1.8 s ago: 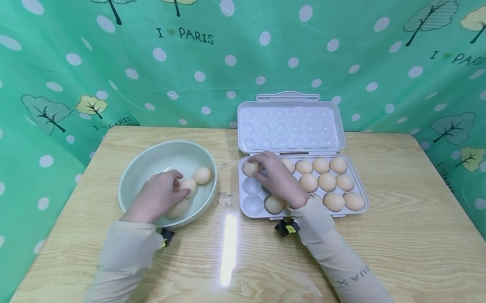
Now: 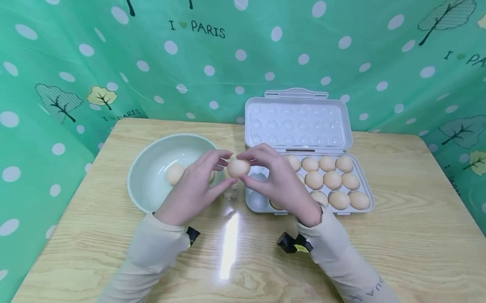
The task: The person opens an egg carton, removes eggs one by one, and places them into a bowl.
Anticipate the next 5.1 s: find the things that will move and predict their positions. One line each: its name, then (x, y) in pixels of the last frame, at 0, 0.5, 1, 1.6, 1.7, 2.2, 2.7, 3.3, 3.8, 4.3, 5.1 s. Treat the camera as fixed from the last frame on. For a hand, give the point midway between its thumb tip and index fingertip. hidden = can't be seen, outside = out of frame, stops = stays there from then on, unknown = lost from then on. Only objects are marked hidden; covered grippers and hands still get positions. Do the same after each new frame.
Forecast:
light brown egg: (238, 168) (235, 168) (214, 165) (204, 171) (204, 172) (203, 180) (203, 184) (203, 191) (202, 190) stops
light brown egg: (277, 204) (277, 204) (277, 204) (277, 204) (277, 204) (277, 204) (277, 204) (280, 199) (280, 199) (279, 198) (271, 188)
left hand: (232, 168) (233, 171) (211, 169) (200, 174) (200, 175) (200, 182) (201, 186) (203, 193) (199, 191) (195, 180) (209, 171)
right hand: (235, 169) (233, 169) (242, 166) (263, 160) (266, 159) (270, 164) (271, 184) (274, 202) (276, 204) (275, 201) (267, 189)

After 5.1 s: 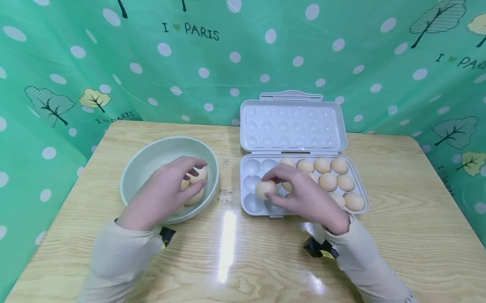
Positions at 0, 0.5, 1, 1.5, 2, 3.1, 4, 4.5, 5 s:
light brown egg: (266, 190) (250, 190) (242, 191) (238, 186) (208, 166) (159, 191) (163, 199) stops
left hand: (203, 174) (235, 190) (244, 194) (241, 190) (209, 170) (159, 191) (165, 200) (167, 197) (174, 179)
right hand: (262, 192) (248, 189) (243, 189) (246, 187) (259, 178) (285, 171) (286, 184) (284, 184) (282, 175)

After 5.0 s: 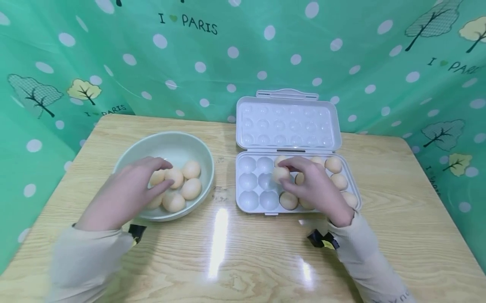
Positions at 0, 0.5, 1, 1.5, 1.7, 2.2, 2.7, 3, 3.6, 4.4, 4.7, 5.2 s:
light brown egg: (281, 175) (267, 173) (251, 177) (244, 179) (243, 179) (217, 165) (194, 164) (187, 174) (183, 178) (179, 183) stops
left hand: (169, 176) (207, 167) (237, 180) (243, 183) (241, 182) (212, 167) (191, 168) (185, 175) (181, 178) (183, 175) (187, 174) (189, 175)
right hand: (278, 173) (265, 172) (250, 175) (244, 178) (244, 177) (255, 174) (264, 175) (267, 176) (276, 174) (283, 195) (283, 202) (288, 205)

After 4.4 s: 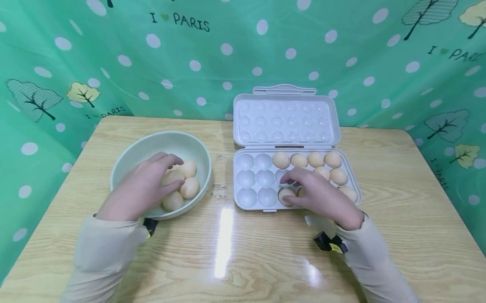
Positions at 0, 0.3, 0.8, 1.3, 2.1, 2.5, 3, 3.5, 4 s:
light brown egg: (286, 196) (286, 196) (287, 196) (287, 188) (270, 183) (248, 184) (243, 183) (224, 173) (197, 163)
left hand: (178, 174) (182, 173) (184, 173) (187, 171) (218, 176) (238, 184) (245, 187) (225, 176) (196, 164)
right hand: (280, 192) (281, 199) (286, 201) (282, 187) (267, 180) (248, 180) (243, 178) (260, 170) (275, 166)

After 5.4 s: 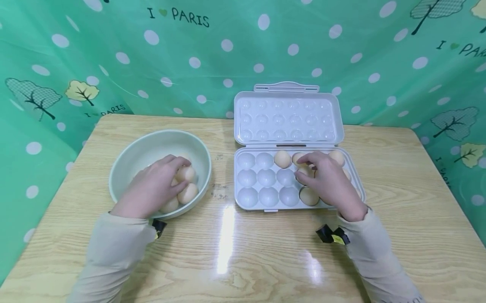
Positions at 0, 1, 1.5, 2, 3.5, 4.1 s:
light brown egg: (305, 174) (304, 175) (295, 173) (282, 176) (249, 180) (239, 176)
left hand: (185, 174) (183, 165) (189, 162) (205, 168) (244, 187) (237, 180)
right hand: (296, 169) (299, 173) (290, 172) (277, 176) (244, 180) (242, 176)

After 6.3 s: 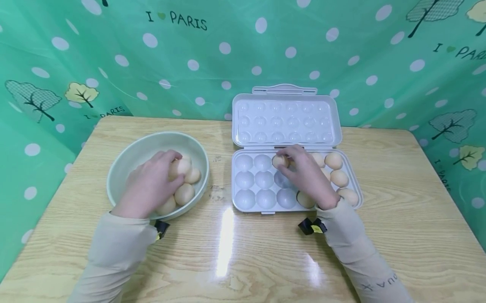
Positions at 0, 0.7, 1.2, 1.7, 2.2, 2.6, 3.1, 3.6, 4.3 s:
light brown egg: (279, 162) (279, 161) (280, 159) (273, 158) (258, 166) (246, 176) (240, 181) (220, 169) (192, 159)
left hand: (176, 167) (176, 167) (176, 165) (189, 164) (221, 172) (237, 183) (239, 186) (218, 172) (192, 162)
right hand: (276, 161) (275, 161) (276, 157) (271, 158) (256, 167) (245, 177) (239, 182) (244, 178) (252, 172)

